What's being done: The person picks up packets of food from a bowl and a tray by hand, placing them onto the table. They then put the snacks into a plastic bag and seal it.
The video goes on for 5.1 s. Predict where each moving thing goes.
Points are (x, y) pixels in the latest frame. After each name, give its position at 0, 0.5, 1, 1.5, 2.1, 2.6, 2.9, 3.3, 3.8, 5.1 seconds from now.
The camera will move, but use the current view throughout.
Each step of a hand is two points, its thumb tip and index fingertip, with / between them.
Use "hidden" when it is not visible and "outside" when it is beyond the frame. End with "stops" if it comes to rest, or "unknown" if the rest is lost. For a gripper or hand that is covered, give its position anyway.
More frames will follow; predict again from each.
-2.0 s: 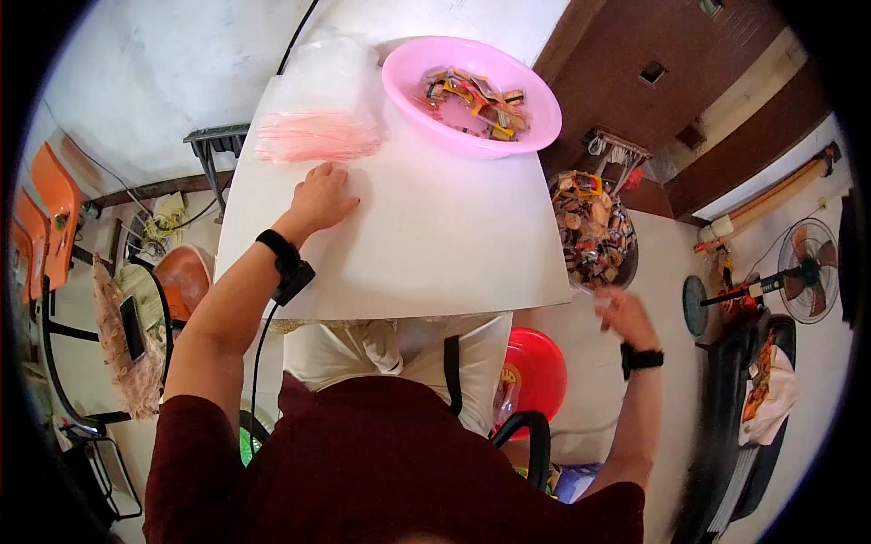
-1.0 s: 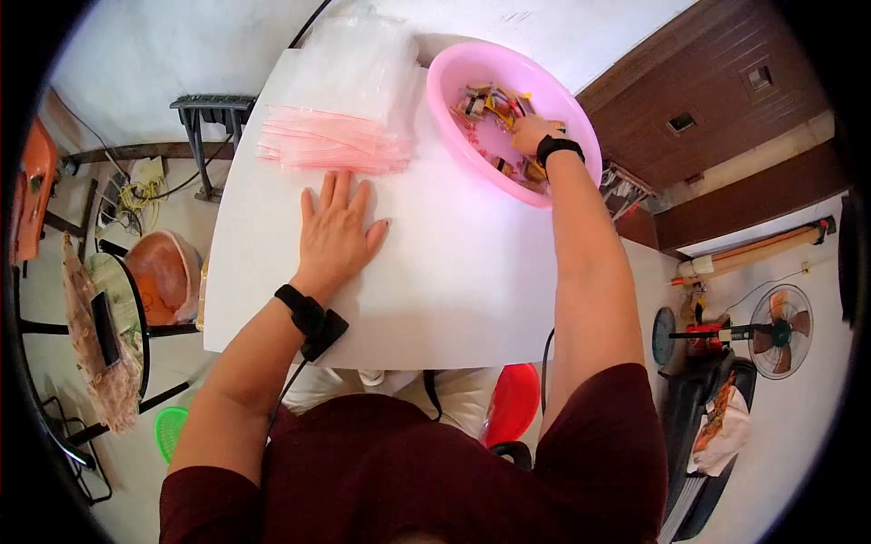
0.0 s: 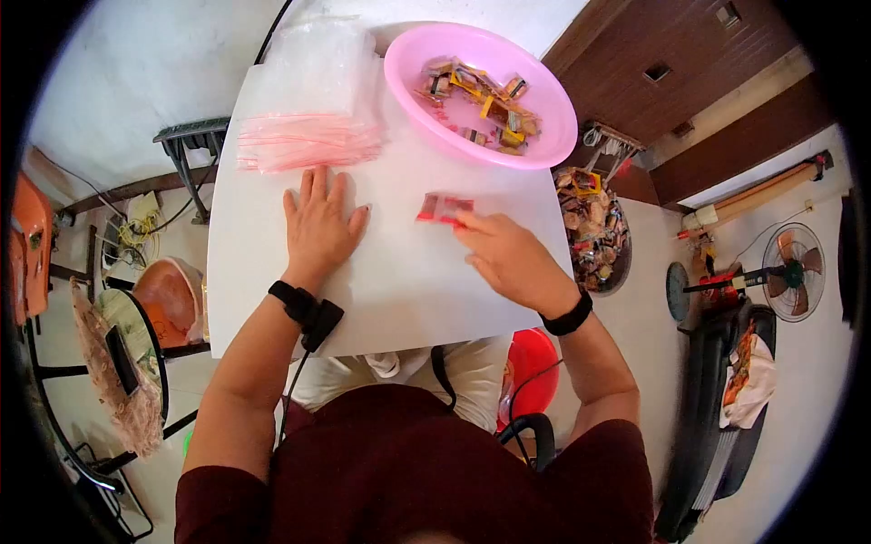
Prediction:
red snack packet: (445, 209) (435, 225) stops
right hand: (470, 257)/(467, 242) (539, 99)/(542, 105) (486, 105)/(488, 99) (469, 106)/(472, 85) (495, 108)/(502, 105) (496, 91)/(486, 79) (490, 362)/(468, 338) (717, 498)/(649, 479) (704, 492)/(652, 481) (548, 205)/(547, 200)

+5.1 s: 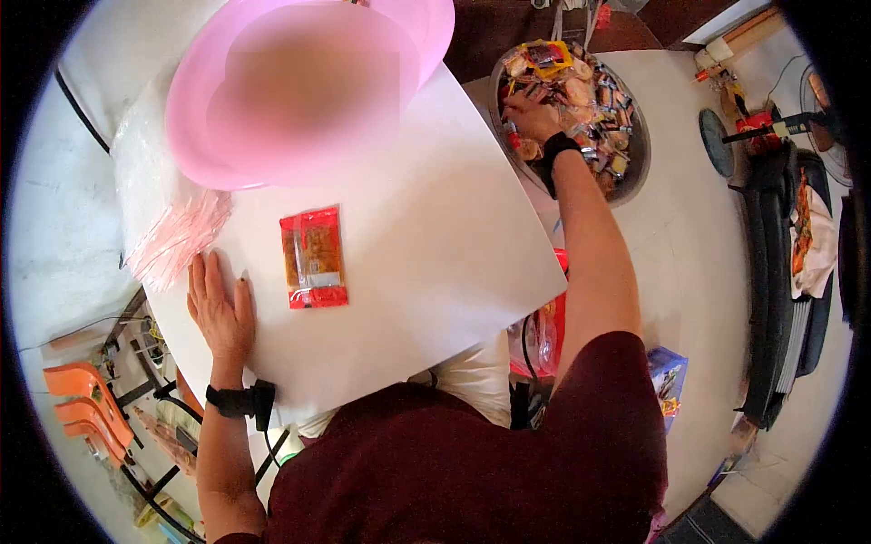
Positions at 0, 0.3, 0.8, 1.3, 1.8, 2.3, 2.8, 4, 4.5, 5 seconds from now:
yellow-edged brown snack packet: hidden hidden (561, 143) (577, 172) (567, 171) (586, 194) (601, 248) hidden hidden hidden
right hand: (504, 110)/(503, 101) (505, 117)/(504, 109) (577, 150)/(564, 145) (582, 173)/(582, 172) (574, 176)/(582, 163) (588, 204)/(592, 194) (618, 243)/(607, 246) (257, 69)/(265, 44) (343, 113)/(332, 67) (304, 66)/(299, 55)

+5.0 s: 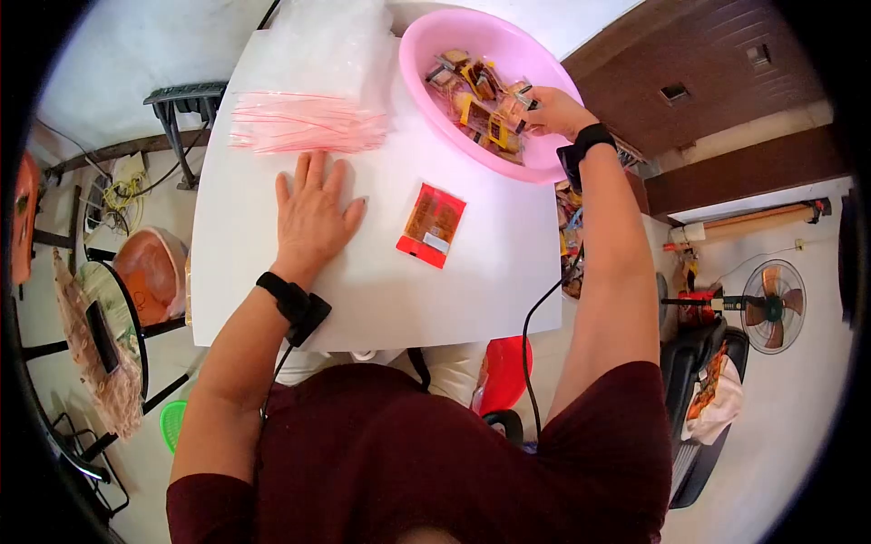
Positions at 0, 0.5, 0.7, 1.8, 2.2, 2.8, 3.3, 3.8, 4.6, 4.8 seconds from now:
biscuit pack with black band: (514, 106) (443, 207) (395, 224) stops
yellow-edged brown snack packet: hidden hidden hidden (504, 76) (457, 250) stops
round cracker in clear wrapper: hidden hidden hidden hidden hidden (463, 102) (473, 76) (385, 197) stops
right hand: (518, 115)/(512, 103) (440, 199)/(434, 195) (472, 157)/(462, 135) (516, 87)/(506, 85) (486, 225)/(478, 212) (461, 107)/(455, 92) (464, 78)/(469, 66) (417, 155)/(415, 119) (527, 113)/(534, 107) (515, 126)/(520, 112)

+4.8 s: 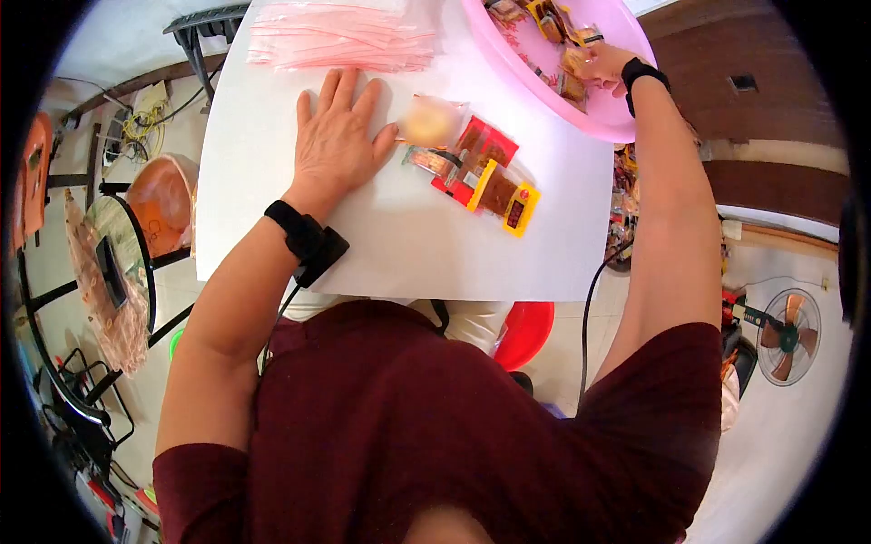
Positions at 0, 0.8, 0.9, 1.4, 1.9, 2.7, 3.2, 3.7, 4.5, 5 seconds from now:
round cracker in clear wrapper: (578, 61) (614, 24) (616, 14) (528, 61) (413, 84) stops
round cracker in clear wrapper: hidden hidden hidden hidden hidden (576, 56) (476, 63) (403, 119) stops
left hand: (388, 124)/(373, 82) (387, 126)/(372, 82) (387, 126)/(371, 81) (378, 117)/(370, 83) (372, 118)/(371, 82) (373, 118)/(370, 81) (374, 119)/(371, 85) (374, 114)/(370, 80) (378, 116)/(370, 81) (383, 119)/(373, 83)
right hand: (581, 72)/(587, 59) (607, 26)/(610, 19) (612, 18)/(612, 6) (522, 78)/(520, 53) (498, 36)/(493, 9) (559, 52)/(568, 43) (463, 87)/(452, 40) outside (493, 22)/(502, 6) outside

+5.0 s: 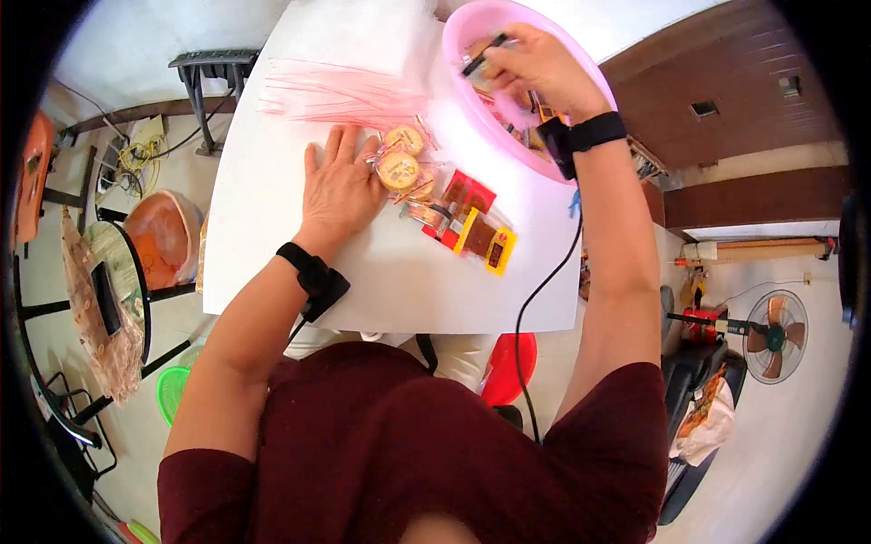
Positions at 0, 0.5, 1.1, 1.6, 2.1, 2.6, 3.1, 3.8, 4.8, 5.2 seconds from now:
biscuit pack with black band: (485, 58) (370, 112) stops
round cracker in clear wrapper: hidden (480, 77) (491, 59) (389, 146) stops
small square snack in clear wrapper: hidden hidden hidden (535, 137) (535, 145) (485, 96) (468, 160) stops
biscuit pack with black band: hidden hidden hidden hidden (512, 134) (512, 134) (499, 126) (490, 111) (348, 139) (348, 139)
right hand: (488, 54)/(481, 48) (471, 79)/(482, 72) (495, 44)/(485, 41) (529, 98)/(525, 90) (538, 146)/(537, 137) (495, 100)/(489, 73) (498, 148)/(501, 127) (491, 116)/(487, 112) (513, 159)/(502, 154) (507, 109)/(501, 96)

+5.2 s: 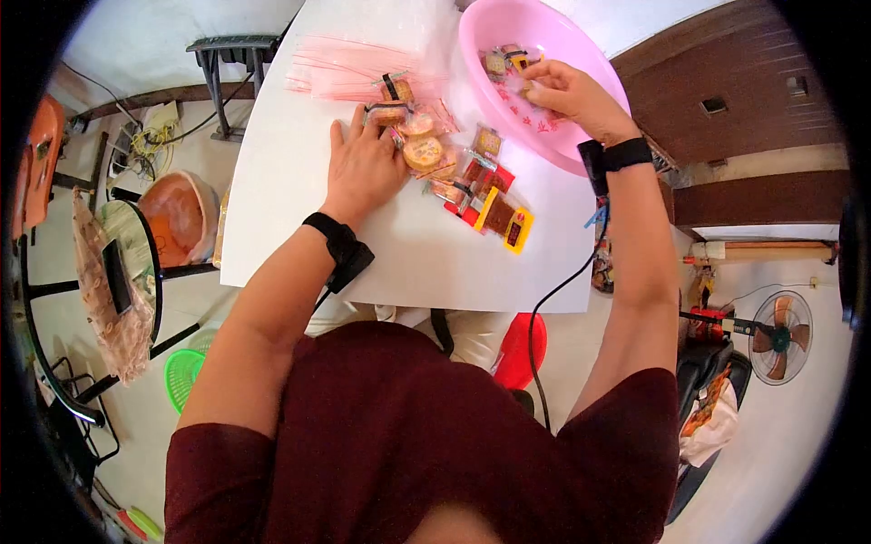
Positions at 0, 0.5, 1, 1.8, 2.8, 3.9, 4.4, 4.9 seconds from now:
biscuit pack with black band: (528, 87) (386, 138) (386, 138) (386, 138) (369, 146) (360, 174) stops
biscuit pack with black band: (495, 63) (494, 62) (495, 39) (387, 100) stops
clear plastic zip bag: hidden hidden hidden hidden hidden (397, 11) (436, 18) (570, 241)
left hand: (405, 146)/(396, 125) (406, 150)/(404, 128) (403, 149)/(404, 127) (406, 152)/(402, 128) (351, 170)/(330, 171) (359, 30)/(350, 31) (381, 9)/(367, 9) (514, 288)/(515, 286)
right hand: (529, 92)/(522, 80) (490, 72)/(485, 63) (498, 35)/(485, 28) (503, 42)/(507, 37) (521, 342)/(525, 322) (531, 269)/(534, 266) (529, 271)/(533, 269) (513, 301)/(519, 290)

